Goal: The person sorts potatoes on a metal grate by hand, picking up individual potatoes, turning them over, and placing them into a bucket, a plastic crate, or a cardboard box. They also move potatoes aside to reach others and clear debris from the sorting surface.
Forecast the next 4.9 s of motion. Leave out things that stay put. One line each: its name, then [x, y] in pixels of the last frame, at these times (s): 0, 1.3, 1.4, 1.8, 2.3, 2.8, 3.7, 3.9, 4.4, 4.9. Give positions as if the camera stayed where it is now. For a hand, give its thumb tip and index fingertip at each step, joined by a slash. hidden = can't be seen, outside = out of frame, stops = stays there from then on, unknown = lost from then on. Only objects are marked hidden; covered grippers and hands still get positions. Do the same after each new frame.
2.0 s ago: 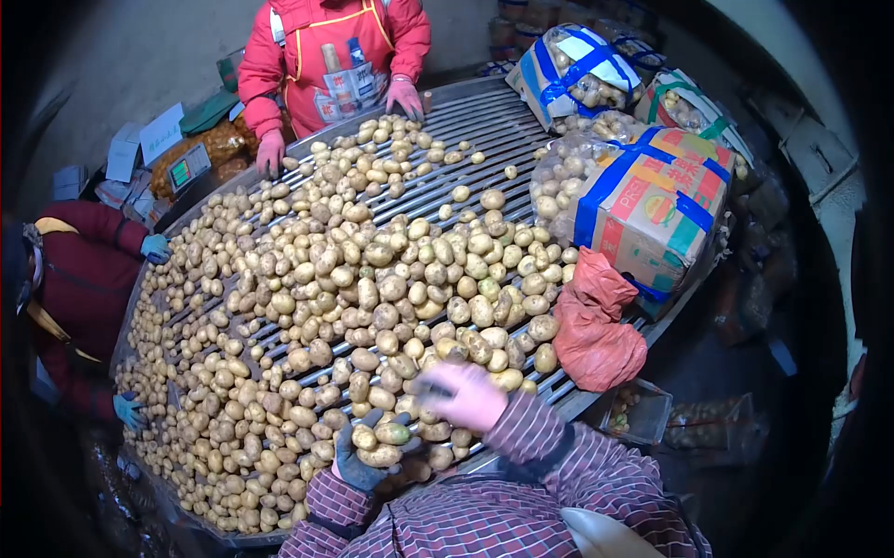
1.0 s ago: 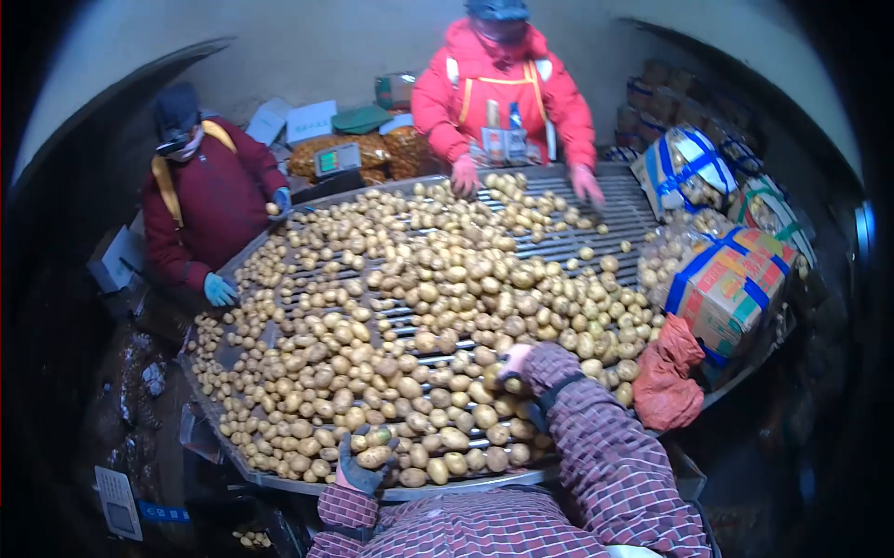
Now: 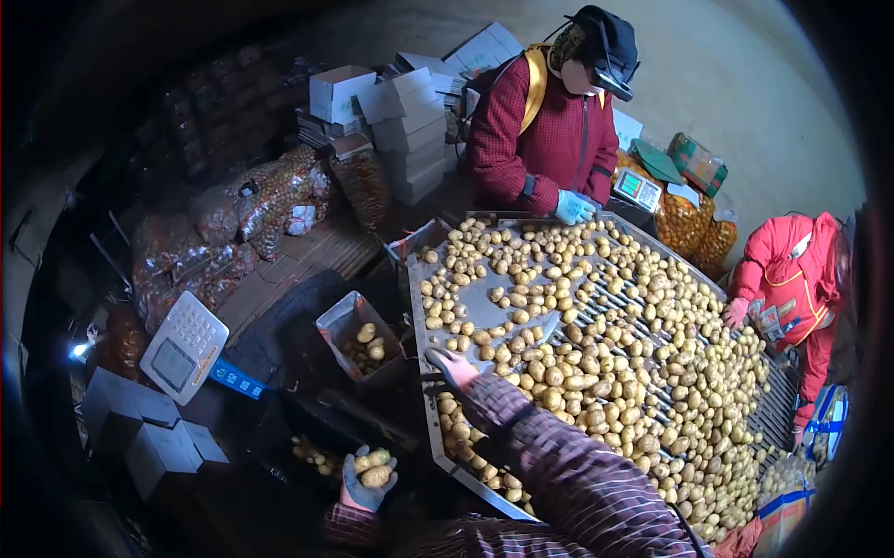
handful of oblong potatoes: hidden hidden hidden hidden hidden hidden [695, 545] [696, 545] [697, 525] [681, 512]
left hand: [346, 455]/[365, 449] [629, 502]/[646, 476] [657, 488]/[668, 470] [687, 511]/[697, 498] [687, 500]/[699, 491] [680, 486]/[685, 480] [707, 523]/[698, 537] [706, 526]/[696, 542] [708, 505]/[697, 522] [692, 486]/[692, 495]
right hand: [431, 352]/[423, 353] [678, 521]/[693, 499] [652, 524]/[663, 504] [677, 544]/[683, 532] [703, 549]/[706, 545] [702, 534]/[709, 532] [709, 548]/[714, 539] [714, 541]/[719, 529] [725, 493]/[731, 491] [694, 524]/[706, 502]

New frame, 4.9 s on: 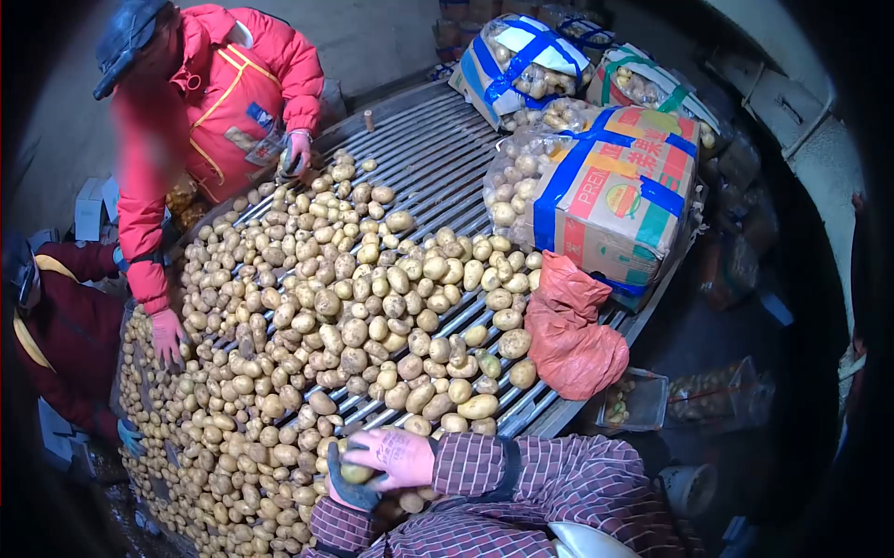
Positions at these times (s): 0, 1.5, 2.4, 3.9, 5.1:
handful of oblong potatoes: [358, 469] [382, 477] [380, 465] [355, 464] [264, 528]
pair of yellow potatoes: hidden hidden hidden [405, 318] [312, 408]
left hand: [320, 448]/[356, 430] [342, 453]/[391, 441] [354, 453]/[382, 448] [320, 452]/[356, 444] [243, 523]/[254, 512]
right hand: [370, 483]/[346, 453] [396, 443]/[392, 417] [386, 281]/[391, 258] [396, 317]/[391, 303] [324, 350]/[315, 353]

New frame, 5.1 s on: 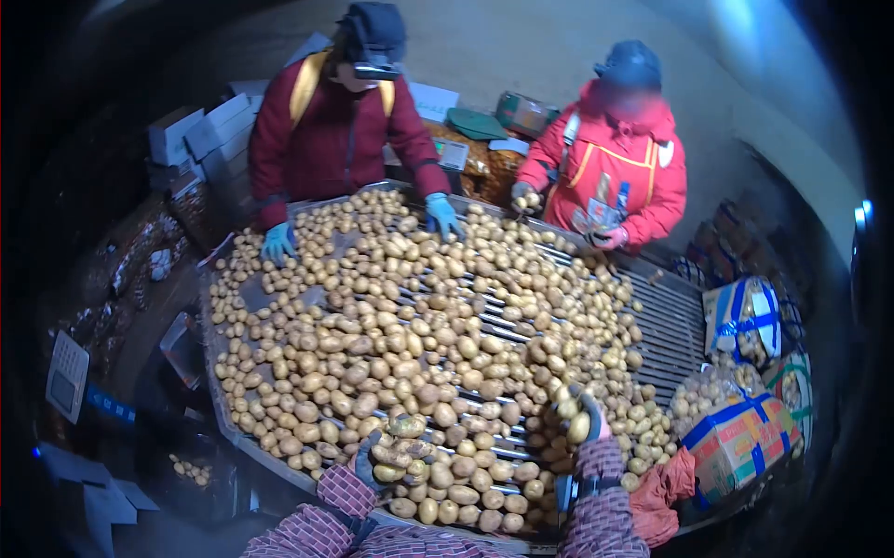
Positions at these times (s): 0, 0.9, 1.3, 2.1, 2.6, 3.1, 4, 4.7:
handful of oblong potatoes: [400, 448] [149, 417] [174, 349] hidden hidden hidden hidden hidden
pair of yellow potatoes: [573, 417] [135, 334] hidden hidden hidden hidden hidden hidden
small handful of potatoes: hidden hidden hidden hidden hidden [335, 400] [339, 418] [307, 370]
left hand: [382, 427]/[407, 431] [144, 410]/[144, 411] [169, 341]/[179, 343] [373, 345]/[385, 341] [366, 374]/[376, 354] [322, 377]/[352, 388] [332, 388]/[361, 401] [301, 356]/[328, 354]
right hand: [588, 392]/[571, 387] [211, 336]/[213, 348] [415, 406]/[417, 405] [466, 394]/[488, 372] [429, 376]/[451, 366] [357, 404]/[372, 378] [405, 374]/[420, 355] [335, 353]/[343, 332]

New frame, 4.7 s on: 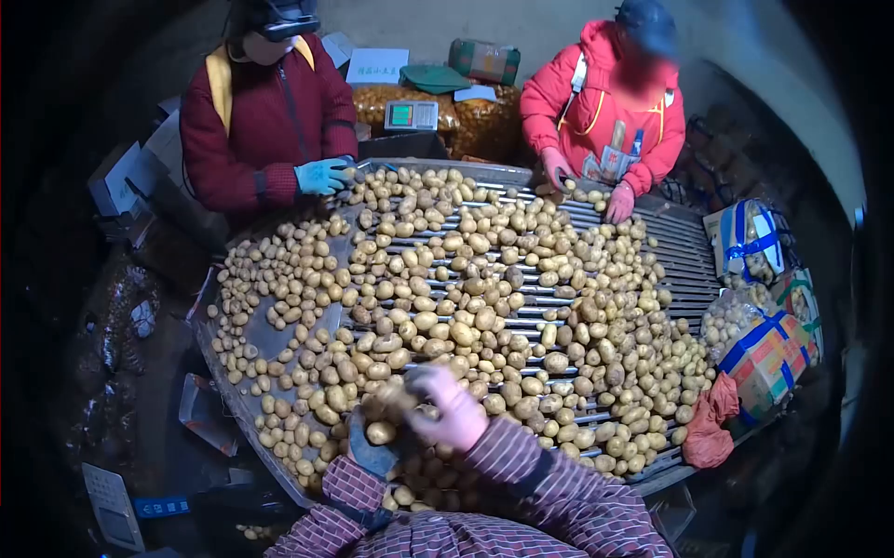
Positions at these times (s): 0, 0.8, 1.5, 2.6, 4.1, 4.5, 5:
small handful of potatoes: [381, 421] [203, 410] hidden hidden hidden hidden hidden
left hand: [368, 407]/[398, 395] [190, 408]/[200, 399] [458, 279]/[453, 265] [284, 332]/[277, 319] [461, 453]/[457, 425] [449, 434]/[445, 418] [495, 407]/[485, 388]
right hand: [419, 400]/[422, 376] [459, 421]/[468, 395] [530, 457]/[537, 440] [534, 455]/[540, 443] [522, 464]/[528, 443] [646, 362]/[659, 346] [584, 448]/[578, 422]

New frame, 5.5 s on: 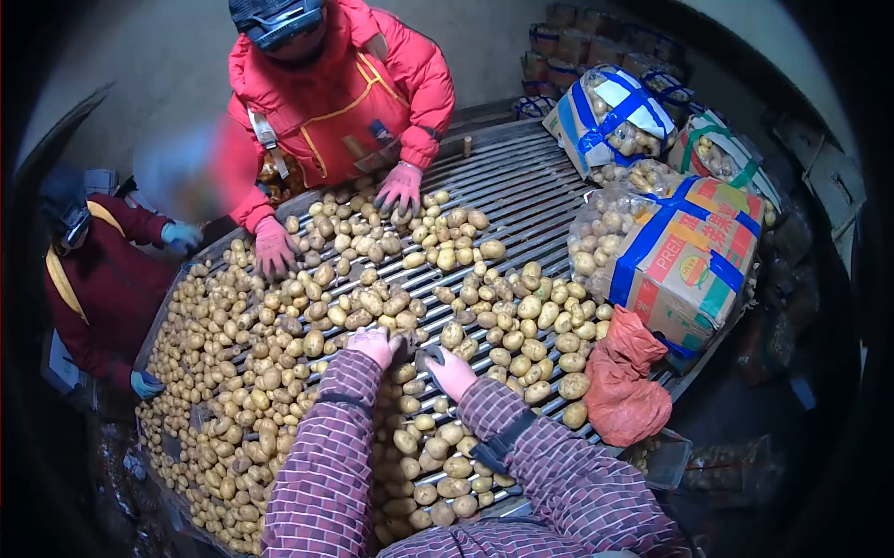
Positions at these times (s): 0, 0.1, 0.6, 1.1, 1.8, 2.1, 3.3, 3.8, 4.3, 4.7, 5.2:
dark rotten potato: [402, 349] [404, 349] [420, 345] [571, 487] outside hidden hidden hidden hidden hidden hidden
left hand: [400, 339]/[382, 331] [410, 335]/[388, 334] [419, 343]/[398, 331] [542, 512]/[554, 475] [506, 525]/[525, 499] unknown
right hand: [423, 358]/[424, 353] [420, 346]/[425, 348] [426, 343]/[418, 338] [586, 476]/[573, 465] outside unknown

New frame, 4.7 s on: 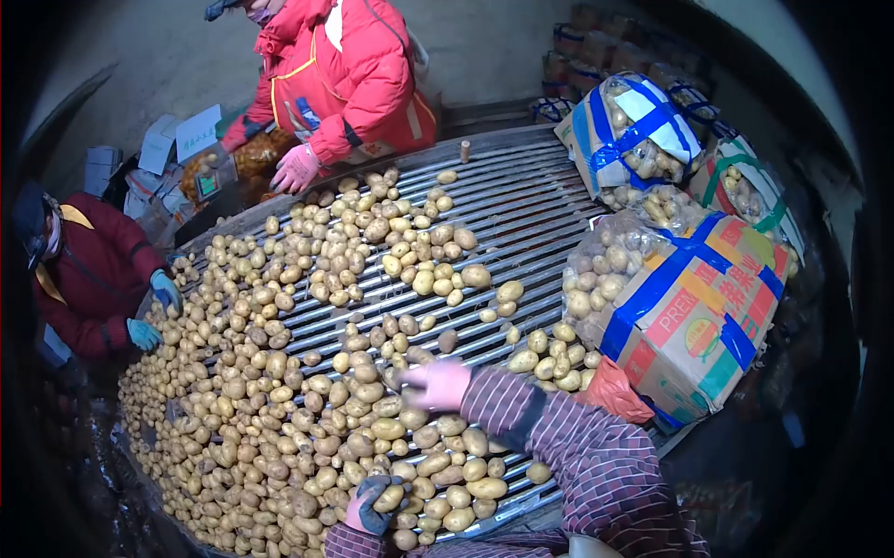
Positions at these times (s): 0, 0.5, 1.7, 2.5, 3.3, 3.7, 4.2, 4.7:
handful of brown and yellow potatoes: [388, 497] [395, 501] [341, 515] [344, 506] [346, 506] [342, 523] [294, 542] [206, 556]
small yellow potato: hidden hidden hidden hidden hidden hidden [333, 399] [229, 512]
left hand: [380, 488]/[391, 483] [382, 484]/[394, 471] [306, 502]/[329, 473] [314, 495]/[336, 474] [360, 502]/[351, 478] [307, 516]/[329, 493] [262, 534]/[284, 513] [203, 556]/[198, 536]
right hand: [414, 387]/[407, 361] [432, 358]/[429, 339] [350, 512]/[329, 485] [330, 404]/[336, 382] [371, 348]/[382, 325] [368, 347]/[383, 324] [332, 409]/[333, 405] [226, 524]/[226, 507]

